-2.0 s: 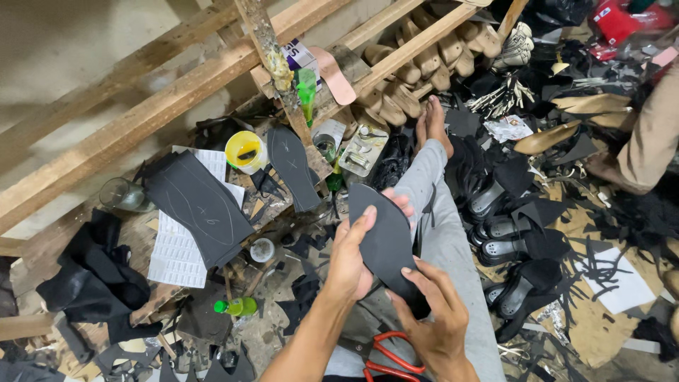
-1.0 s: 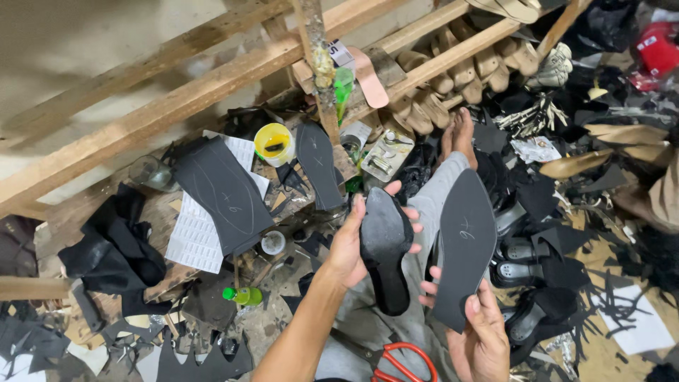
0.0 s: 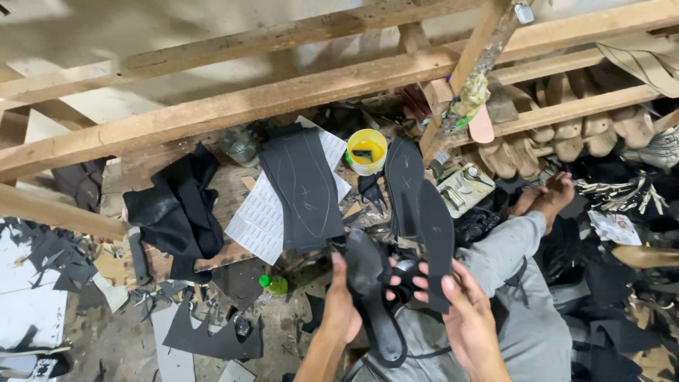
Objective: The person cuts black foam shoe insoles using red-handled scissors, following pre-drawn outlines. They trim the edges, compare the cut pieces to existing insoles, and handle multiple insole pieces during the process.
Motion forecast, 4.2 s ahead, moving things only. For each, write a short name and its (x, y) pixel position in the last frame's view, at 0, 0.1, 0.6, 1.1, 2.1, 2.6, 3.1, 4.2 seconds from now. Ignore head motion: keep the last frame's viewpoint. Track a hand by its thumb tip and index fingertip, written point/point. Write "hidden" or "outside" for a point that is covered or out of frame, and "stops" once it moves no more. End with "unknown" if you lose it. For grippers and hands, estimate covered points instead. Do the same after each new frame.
black molded shoe sole: (373, 297) (363, 296) (357, 293) (368, 286) (403, 326) (409, 358) hidden hidden
black foam insole marked 6X: (436, 244) (427, 233) (418, 218) (442, 326) (473, 350) stops
black foam insole marked X: (403, 186) (403, 186) (403, 186) (403, 186) (449, 251) (410, 326) (405, 331) (413, 316)
left hand: (335, 256)/(380, 256) (319, 254)/(367, 250) (315, 250)/(359, 243) (328, 239)/(374, 237) (370, 276)/(398, 258) (377, 285)/(422, 273) (419, 315)/(419, 276) (408, 288)/(409, 259)
right hand: (448, 281)/(441, 258) (439, 262)/(432, 244) (425, 269)/(425, 244) (451, 333)/(460, 316) (458, 280)/(455, 273) (427, 357)/(427, 359) (421, 363)/(419, 359) outside/(458, 361)

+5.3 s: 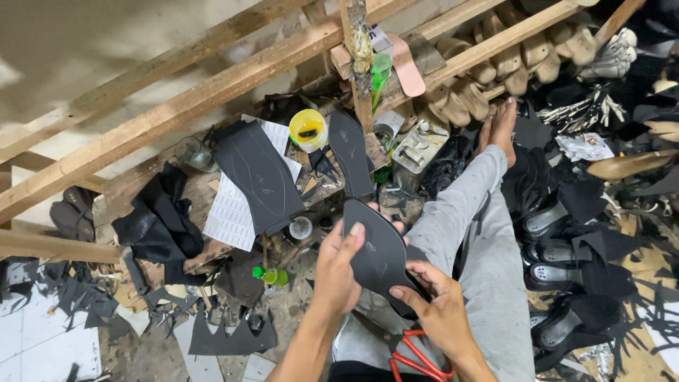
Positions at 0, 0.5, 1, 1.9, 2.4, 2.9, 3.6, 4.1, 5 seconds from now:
black foam insole marked 6X: (420, 261) (420, 261) (420, 261) (420, 261) (420, 261) (420, 261) (429, 256) (431, 253) (432, 247)
black foam insole marked X: (379, 255) (399, 257) (389, 257) (391, 260) (380, 266) (374, 258) (366, 263) (380, 264) (384, 264)
left hand: (361, 226)/(377, 210) (387, 245)/(402, 221) (367, 219)/(365, 185) (372, 215)/(371, 192) (361, 224)/(360, 205) (358, 230)/(362, 223) (357, 233)/(360, 228) (373, 234)/(378, 228) (379, 236)/(382, 223)
right hand: (394, 291)/(398, 270) (410, 291)/(414, 269) (413, 299)/(418, 274) (410, 294)/(411, 272) (395, 297)/(397, 277) (395, 292)/(396, 268) (443, 260)/(434, 251) (463, 261)/(428, 253) (439, 271)/(434, 247)

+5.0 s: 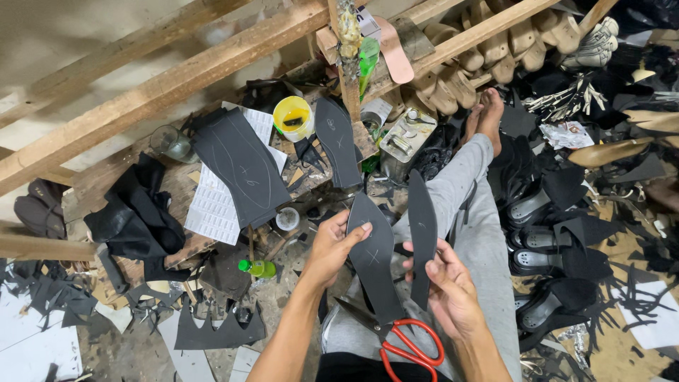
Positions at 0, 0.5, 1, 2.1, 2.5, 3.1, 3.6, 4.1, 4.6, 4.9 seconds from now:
black molded shoe sole: hidden hidden (378, 262) (355, 244) (364, 249) hidden hidden hidden (378, 264) hidden
black foam insole marked 6X: (421, 238) (426, 238) (427, 238) (416, 246) (403, 241) (373, 251) (375, 248) (375, 252) stops
black foam insole marked X: (373, 256) (370, 252) (371, 253) (408, 248) stops
left hand: (368, 227)/(370, 214) (353, 222)/(380, 215) (342, 218)/(379, 213) (323, 210)/(343, 192) (337, 215)/(356, 192) (324, 220)/(367, 194) (326, 220)/(370, 193) (323, 216)/(370, 191) (322, 219)/(373, 194) (365, 228)/(371, 196)
right hand: (429, 261)/(423, 237) (452, 251)/(417, 241) (455, 253)/(420, 243) (400, 283)/(421, 251) (396, 284)/(418, 256) (373, 301)/(380, 269) stops

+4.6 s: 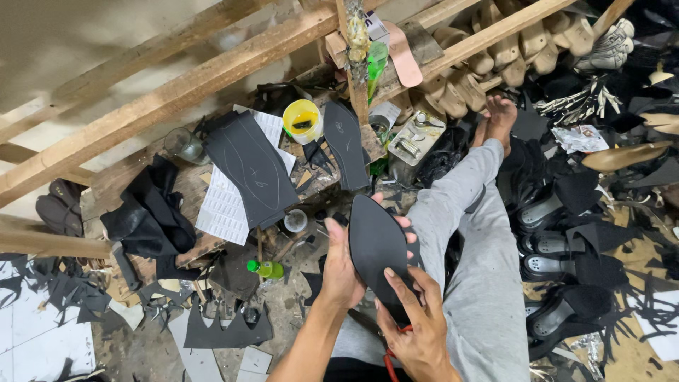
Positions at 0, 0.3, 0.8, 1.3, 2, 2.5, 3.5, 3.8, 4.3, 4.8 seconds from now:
black molded shoe sole: (384, 265) hidden hidden hidden hidden (392, 270) (407, 271) stops
black foam insole marked 6X: (380, 255) (381, 255) (381, 257) (383, 256) (369, 255) (379, 259) (399, 261) (399, 259) (388, 264) (389, 263)
left hand: (329, 219)/(380, 195) (371, 229)/(378, 198) (366, 224)/(370, 195) (361, 215)/(372, 193) (344, 220)/(357, 198) (355, 226)/(369, 208) (396, 247)/(385, 208) (394, 247)/(385, 208) (374, 226)/(365, 194) (374, 217)/(367, 192)
right hand: (378, 305)/(387, 272) (378, 306)/(387, 273) (379, 302)/(394, 275) (383, 293)/(393, 268) (378, 297)/(391, 278) (393, 296)/(402, 275) (405, 298)/(412, 278) (404, 299)/(412, 279) (402, 299)/(406, 284) (404, 294)/(405, 282)

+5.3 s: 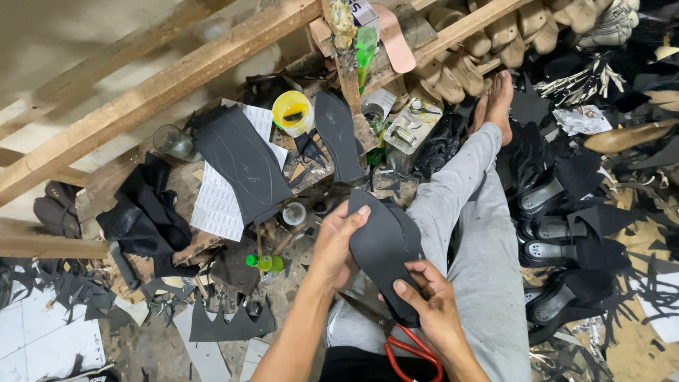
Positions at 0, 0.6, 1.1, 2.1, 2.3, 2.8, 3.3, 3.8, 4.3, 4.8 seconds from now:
black molded shoe sole: (397, 259) (376, 268) (350, 237) (347, 231) (348, 236) (353, 239) (355, 238) (350, 238) (342, 246) (343, 240)
black foam insole marked 6X: (381, 255) (370, 245) (414, 220) (390, 241) (393, 240) (402, 232) (422, 221) (391, 224) (403, 231) (403, 231)
left hand: (368, 211)/(376, 196) (346, 213)/(371, 199) (319, 201)/(354, 199) (310, 202)/(353, 198) (312, 205)/(354, 201) (320, 209)/(361, 207) (323, 208)/(363, 204) (318, 210)/(357, 204) (313, 223)/(344, 212) (312, 217)/(344, 206)
right hand: (397, 282)/(400, 269) (381, 289)/(395, 260) (421, 265)/(436, 245) (410, 278)/(420, 259) (412, 276)/(422, 255) (424, 264)/(432, 247) (449, 256)/(446, 237) (408, 239)/(411, 226) (322, 163)/(336, 137) (346, 146)/(348, 120)

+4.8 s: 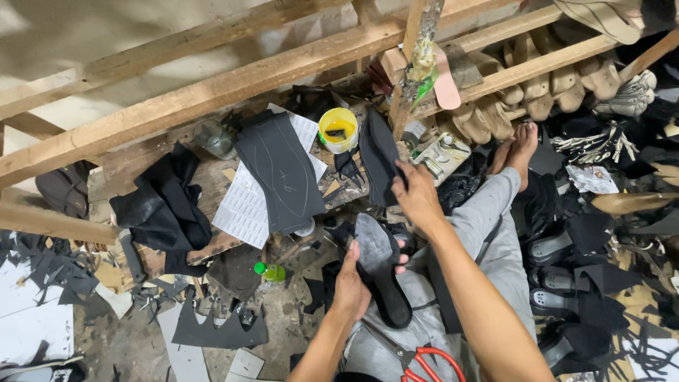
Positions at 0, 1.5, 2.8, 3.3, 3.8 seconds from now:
black molded shoe sole: (381, 270) (403, 294) hidden hidden (423, 278)
black foam insole with chalk marks: (381, 157) (410, 278) (404, 261) (411, 261) (421, 263)
left hand: (353, 242)/(385, 235) (412, 258)/(419, 242) (387, 228)/(392, 198) (413, 244)/(409, 201) (433, 265)/(441, 224)
right hand: (393, 176)/(398, 151) (422, 305)/(418, 300) (413, 311)/(429, 292) (417, 307)/(436, 292) (420, 310)/(440, 298)

